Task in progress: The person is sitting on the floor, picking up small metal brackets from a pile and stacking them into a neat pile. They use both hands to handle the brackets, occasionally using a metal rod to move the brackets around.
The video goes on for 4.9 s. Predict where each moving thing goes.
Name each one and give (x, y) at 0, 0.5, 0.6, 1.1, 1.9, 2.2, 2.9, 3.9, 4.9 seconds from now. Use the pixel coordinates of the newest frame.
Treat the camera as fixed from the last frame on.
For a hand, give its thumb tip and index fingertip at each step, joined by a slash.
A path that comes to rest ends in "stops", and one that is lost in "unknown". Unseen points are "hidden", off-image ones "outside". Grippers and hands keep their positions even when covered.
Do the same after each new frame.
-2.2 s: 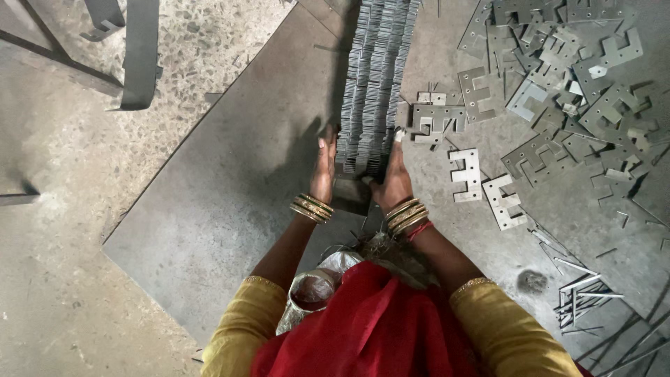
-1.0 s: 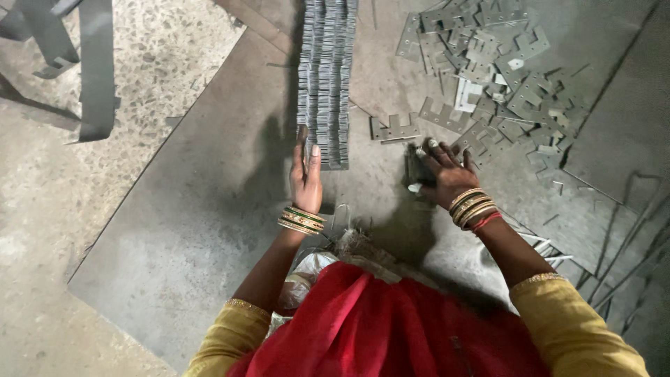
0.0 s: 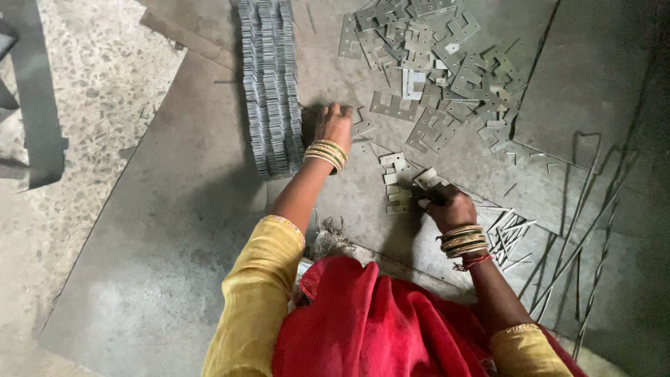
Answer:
small stack of E-shaped metal brackets: (354, 125) (390, 181) (401, 200) (362, 215) (358, 227) (352, 221) (347, 218) stops
E-shaped metal bracket: (431, 186) (416, 198) (407, 207) hidden hidden hidden hidden hidden hidden
E-shaped metal bracket: hidden hidden (435, 195) (435, 195) (407, 184) (353, 222) hidden hidden hidden
left hand: (343, 133)/(348, 112) (382, 196)/(384, 198) (384, 208)/(386, 207) (360, 207)/(362, 194) (359, 200)/(363, 193) (359, 212)/(361, 200) (350, 194)/(363, 198) (331, 187)/(345, 190) (335, 190)/(353, 197)
right hand: (422, 202)/(428, 190) (425, 202)/(418, 191) (415, 211)/(406, 196) (387, 220)/(384, 208) (400, 192)/(397, 165) (403, 187)/(423, 163) (408, 202)/(407, 188) (366, 179)/(365, 152) (461, 230)/(445, 223)

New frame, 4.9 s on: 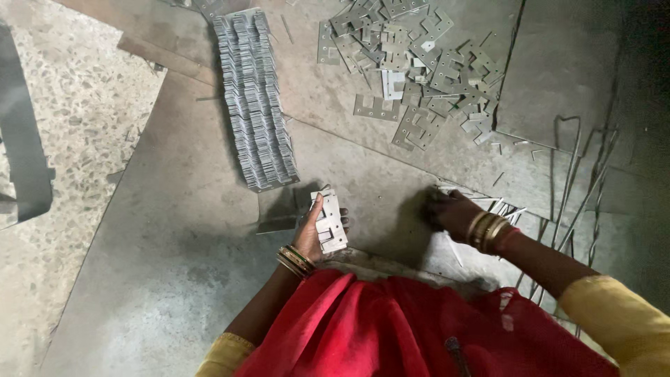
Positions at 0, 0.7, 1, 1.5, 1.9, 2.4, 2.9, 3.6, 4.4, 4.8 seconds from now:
bent metal rod with hooked ends: (571, 204) (571, 204) (580, 225) (592, 192) (523, 167) (493, 201) (450, 187) (427, 89) outside (405, 41)
small stack of E-shaped metal brackets: (330, 221) (336, 222) (336, 221) (339, 221) (337, 220) (338, 222) (337, 223) (338, 217) (336, 212) (331, 206)
pile of loose metal brackets: (414, 69) (414, 69) (414, 69) (414, 69) (414, 69) (412, 87) (405, 89) (349, 67) stops
left hand: (318, 195)/(337, 200) (344, 216)/(341, 207) (346, 217)/(343, 207) (348, 216)/(344, 207) (347, 217)/(342, 209) (348, 217)/(343, 207) (347, 218)/(343, 209) (347, 213)/(341, 203) (343, 209)/(332, 197) (339, 208)/(334, 189)
right hand: (445, 225)/(430, 218) (533, 176)/(556, 158) (560, 222)/(599, 230) (582, 186)/(595, 172) (515, 149)/(522, 130) (482, 193)/(495, 180) (441, 188)/(460, 171) (429, 137)/(444, 129) outside (436, 61)/(444, 46)

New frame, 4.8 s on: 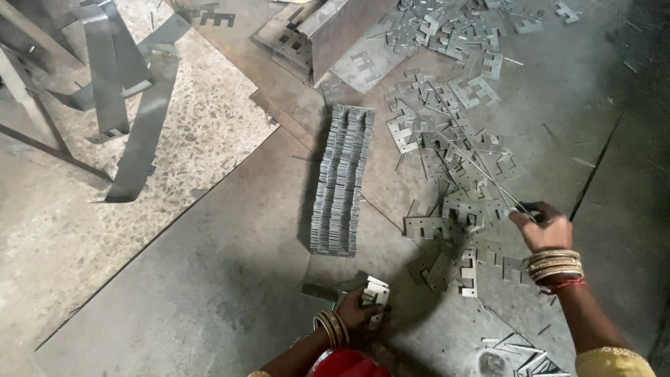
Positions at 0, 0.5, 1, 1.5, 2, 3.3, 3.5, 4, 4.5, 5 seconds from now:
bent metal rod with hooked ends: (502, 194) (424, 144) (417, 143) (421, 145) (429, 130) (458, 176) (517, 233) (615, 251) (591, 185) (512, 149)
pile of loose metal brackets: (457, 194) (457, 194) (457, 194) (457, 194) (457, 194) (461, 204) (462, 205) (471, 208) stops
left hand: (383, 307)/(383, 286) (382, 310)/(380, 288) (383, 309)/(382, 288) (382, 309)/(379, 288) (382, 308)/(382, 291) (380, 309)/(381, 293) (382, 310)/(378, 299) (384, 305)/(379, 293) (381, 305)/(377, 286) (380, 307)/(379, 288)
right hand: (514, 212)/(522, 203) (444, 173)/(455, 157) (440, 174)/(452, 159) (446, 173)/(453, 161) (450, 164)/(462, 152) (479, 215)/(480, 199) (545, 275)/(544, 256) (645, 301)/(651, 292) (590, 212)/(603, 213) (509, 174)/(523, 167)

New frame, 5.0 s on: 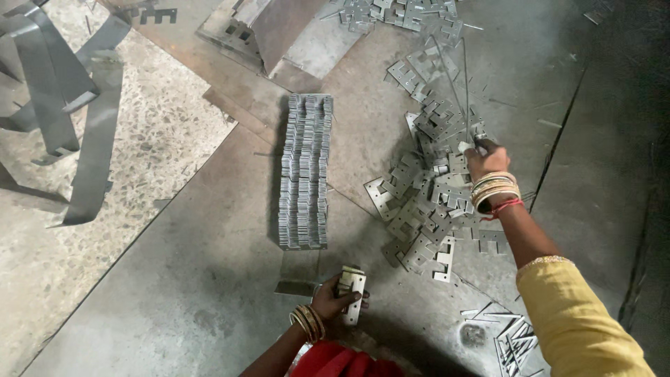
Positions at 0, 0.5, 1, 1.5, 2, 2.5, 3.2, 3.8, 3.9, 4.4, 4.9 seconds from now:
bent metal rod with hooked ends: (466, 120) (509, 221) (530, 149) (515, 244) (494, 205) (509, 248) (517, 282) (586, 271) (580, 279) (633, 353) (603, 306)
pile of loose metal brackets: (434, 188) (425, 189) (426, 191) (433, 198) (429, 203) (433, 213) (445, 224) (451, 236) stops
left hand: (356, 295)/(355, 275) (355, 291)/(354, 279) (356, 292)/(354, 280) (356, 292)/(352, 282) (356, 292)/(352, 280) (357, 292)/(353, 280) (359, 294)/(355, 282) (358, 292)/(354, 281) (361, 292)/(356, 282) (364, 294)/(361, 283) (364, 299)/(361, 287)
right hand: (466, 146)/(478, 137) (534, 274)/(539, 254) (533, 183)/(546, 172) (530, 311)/(539, 279) (508, 250)/(517, 221) (522, 294)/(534, 266) (556, 335)/(550, 308) (598, 324)/(610, 296) (594, 344)/(606, 322) outside (563, 320)/(536, 289)

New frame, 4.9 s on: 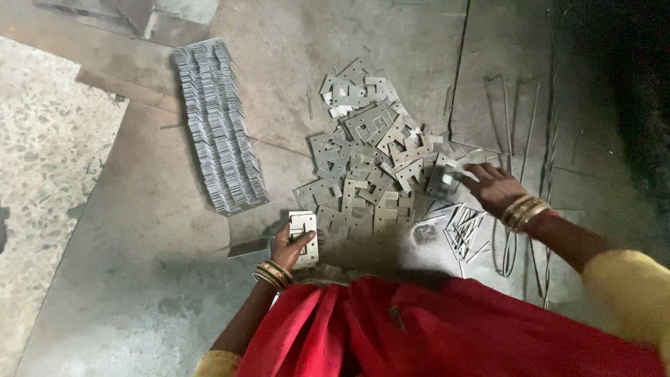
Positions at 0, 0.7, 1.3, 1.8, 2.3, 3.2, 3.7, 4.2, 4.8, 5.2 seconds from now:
small stack of E-shaped metal brackets: (304, 239) (341, 228) (348, 233) (343, 227) (341, 225) (349, 228) (340, 231) (340, 225) (328, 234) (325, 232)
left hand: (312, 234)/(308, 225) (349, 223)/(344, 211) (351, 222)/(344, 211) (340, 209)/(341, 201) (338, 209)/(324, 207) (341, 209)/(342, 202) (326, 202)/(332, 203) (299, 203)/(313, 208) (303, 209)/(334, 216) (299, 206)/(333, 207)
right hand: (480, 196)/(456, 177) (456, 185)/(446, 173) (423, 169)/(409, 150) (411, 163)/(405, 153) (424, 162)/(435, 151) (425, 186)/(409, 161) (410, 187)/(390, 183) (395, 169)/(390, 158) (412, 168)/(392, 144) (413, 175)/(398, 159)

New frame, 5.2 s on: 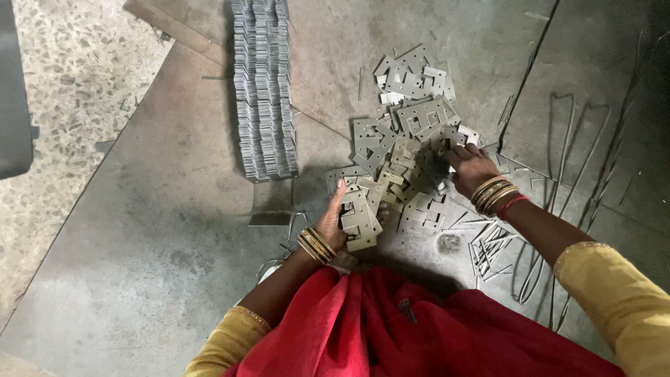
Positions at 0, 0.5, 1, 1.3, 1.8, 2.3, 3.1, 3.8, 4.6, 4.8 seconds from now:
left hand: (339, 183)/(372, 191) (353, 188)/(368, 189) (352, 195)/(372, 200) (360, 196)/(375, 199) (359, 203)/(370, 205) (356, 201)/(367, 199) (359, 202)/(367, 199) (354, 198)/(366, 201) (353, 199)/(359, 191) (350, 197)/(360, 199)
right hand: (457, 175)/(445, 154) (440, 193)/(434, 183) (479, 166)/(483, 150) (443, 186)/(442, 165) (465, 184)/(476, 192) (427, 196)/(409, 185) (422, 212)/(404, 206) (434, 135)/(422, 103) (406, 173)/(404, 159) (426, 159)/(444, 140)

